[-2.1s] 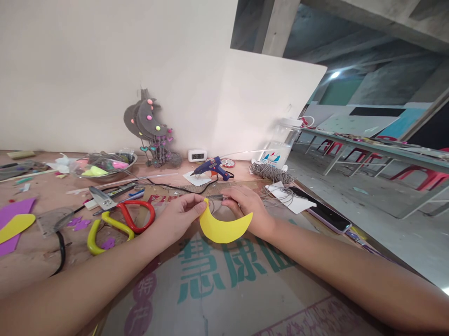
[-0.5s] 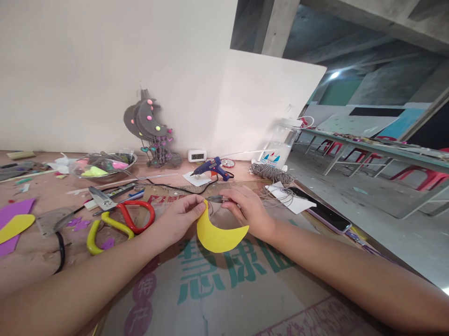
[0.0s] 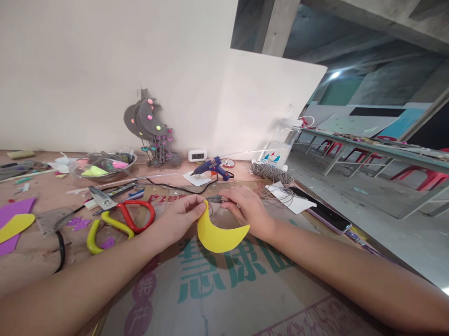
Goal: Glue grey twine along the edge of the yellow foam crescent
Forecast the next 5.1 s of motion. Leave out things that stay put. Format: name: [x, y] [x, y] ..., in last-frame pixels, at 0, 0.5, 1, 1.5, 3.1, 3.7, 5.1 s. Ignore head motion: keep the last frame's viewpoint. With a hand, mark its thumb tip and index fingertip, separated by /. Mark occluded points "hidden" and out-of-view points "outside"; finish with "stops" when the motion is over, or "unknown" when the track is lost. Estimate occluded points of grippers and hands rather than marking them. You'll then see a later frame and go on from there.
yellow foam crescent: [216, 240] [217, 238] [220, 232] [226, 227] [206, 229] [209, 228] [210, 231]
blue hot glue gun: [210, 167] [210, 167] [210, 167] [210, 167] [210, 167] [210, 167] [245, 188]
small pink thread snips: [217, 200] [218, 199] [222, 188] [220, 198] [225, 194] [225, 190] [225, 190]
left hand: [212, 204]/[209, 210] [211, 204]/[209, 209] [210, 201]/[209, 205] [210, 206]/[209, 206] [214, 209]/[208, 213] [214, 206]/[210, 212] [211, 208]/[210, 220]
right hand: [222, 205]/[218, 197] [222, 203]/[219, 197] [227, 193]/[222, 186] [226, 192]/[219, 179] [232, 194]/[232, 198] [236, 182]/[233, 178] [239, 195]/[234, 203]

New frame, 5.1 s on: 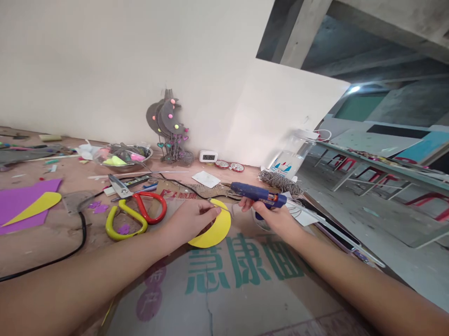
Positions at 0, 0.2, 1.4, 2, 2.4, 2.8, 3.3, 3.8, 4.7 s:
blue hot glue gun: [258, 194] [255, 202] [249, 211] [249, 211] [249, 210] [249, 210] [249, 210] [267, 177] [222, 169]
left hand: [222, 209]/[219, 221] [221, 207]/[216, 218] [219, 211]/[206, 226] [220, 211]/[206, 226] [219, 212]/[206, 227] [219, 212]/[207, 226] [219, 212]/[210, 226] [222, 213]/[216, 223] [223, 214]/[217, 225]
right hand: [250, 200]/[244, 207] [247, 211]/[242, 214] [239, 218]/[245, 219] [240, 218]/[242, 219] [241, 219]/[245, 221] [241, 218]/[243, 219] [242, 215]/[241, 212] [258, 183]/[250, 193] [233, 177]/[236, 172]

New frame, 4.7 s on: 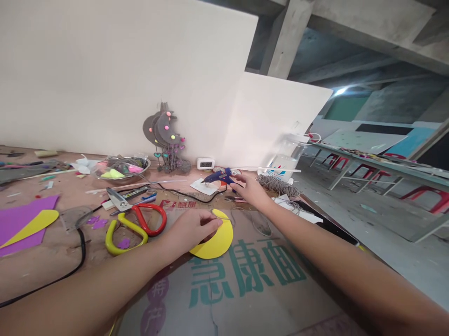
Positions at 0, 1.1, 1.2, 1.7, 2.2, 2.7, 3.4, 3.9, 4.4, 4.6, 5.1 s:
yellow foam crescent: [221, 241] [220, 223] [220, 224] [219, 224] [217, 224] [218, 228] [219, 225] [221, 226] [218, 226] stops
left hand: [222, 221]/[217, 233] [219, 216]/[220, 212] [219, 216]/[220, 215] [218, 218]/[222, 215] [216, 216]/[220, 200] [218, 218]/[221, 197] [215, 217]/[226, 192] [218, 220]/[228, 192] [217, 219]/[223, 194] [216, 220]/[222, 197] [216, 218]/[222, 200]
right hand: [231, 183]/[233, 178] [224, 213]/[226, 218] [223, 215]/[225, 220] [222, 217]/[223, 223] [227, 210]/[231, 220] [224, 215]/[223, 221] [223, 215]/[225, 223] [224, 216]/[225, 223] [228, 212]/[228, 221] [230, 209]/[231, 219] [231, 209]/[232, 219]

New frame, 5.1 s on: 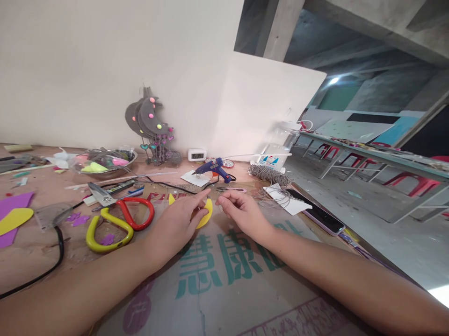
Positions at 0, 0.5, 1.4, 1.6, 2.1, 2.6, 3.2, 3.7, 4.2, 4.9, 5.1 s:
small pink thread snips: [234, 189] [234, 189] [234, 189] [234, 189] [234, 189] [233, 187] [228, 190] [227, 196] [223, 200] stops
left hand: [205, 209]/[211, 190] [206, 211]/[214, 195] [204, 210]/[212, 186] [204, 210]/[212, 186] [204, 210]/[212, 186] [205, 211]/[213, 186] [203, 206]/[208, 181] [204, 209]/[211, 185] stops
right hand: [219, 198]/[222, 209] [221, 196]/[220, 204] [241, 176]/[245, 176] [254, 168]/[260, 178] [228, 188]/[224, 191] [239, 190]/[230, 185] [232, 193]/[223, 188] [229, 199]/[221, 195] [227, 202]/[218, 200] [225, 204]/[216, 203] [226, 202]/[217, 199]

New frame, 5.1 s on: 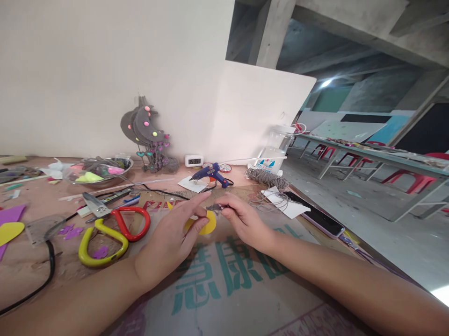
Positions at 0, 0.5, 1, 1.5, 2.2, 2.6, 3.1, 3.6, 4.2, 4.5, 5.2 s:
yellow foam crescent: [209, 226] [206, 228] [204, 229] [205, 231] [198, 239] [197, 245] stops
small pink thread snips: [217, 208] [222, 197] [227, 198] stops
left hand: [202, 219]/[208, 193] [202, 217]/[208, 193] [202, 219]/[212, 196] [203, 219]/[210, 197] [202, 213]/[207, 212] [201, 213]/[204, 218] [202, 215]/[206, 220] [204, 214]/[205, 221] [199, 207]/[205, 214] [203, 213]/[203, 218] [204, 213]/[202, 220]
right hand: [222, 209]/[213, 206] [225, 192]/[220, 182] [211, 211]/[205, 201] [210, 213]/[211, 217] [208, 218]/[208, 222] [210, 216]/[210, 220] stops

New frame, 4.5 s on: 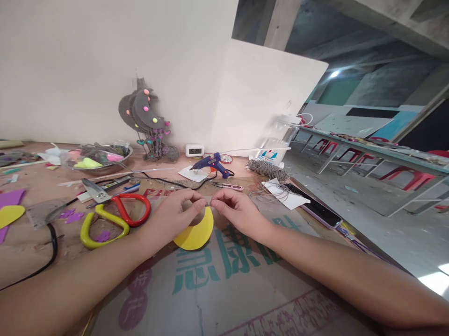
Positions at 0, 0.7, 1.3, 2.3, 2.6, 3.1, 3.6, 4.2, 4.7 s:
yellow foam crescent: [199, 235] [197, 235] [200, 241] [211, 227] [211, 228] [212, 227] [212, 229] [212, 226] [211, 221]
strand of grey twine: [209, 203] [209, 203] [210, 203] [201, 192] [202, 194] [203, 193] [203, 195] [203, 193] [204, 190]
left hand: [204, 201]/[204, 206] [205, 201]/[203, 208] [205, 201]/[202, 210] [199, 190]/[200, 195] [199, 192]/[200, 199] [200, 193]/[201, 195] [199, 194]/[201, 199] [200, 192]/[202, 195] [199, 191]/[203, 193]
right hand: [213, 201]/[213, 206] [213, 202]/[213, 207] [214, 199]/[213, 205] [216, 199]/[221, 211] [215, 199]/[218, 209] [216, 197]/[221, 209] [215, 198]/[220, 210] [216, 197]/[220, 208] [217, 195]/[220, 204]

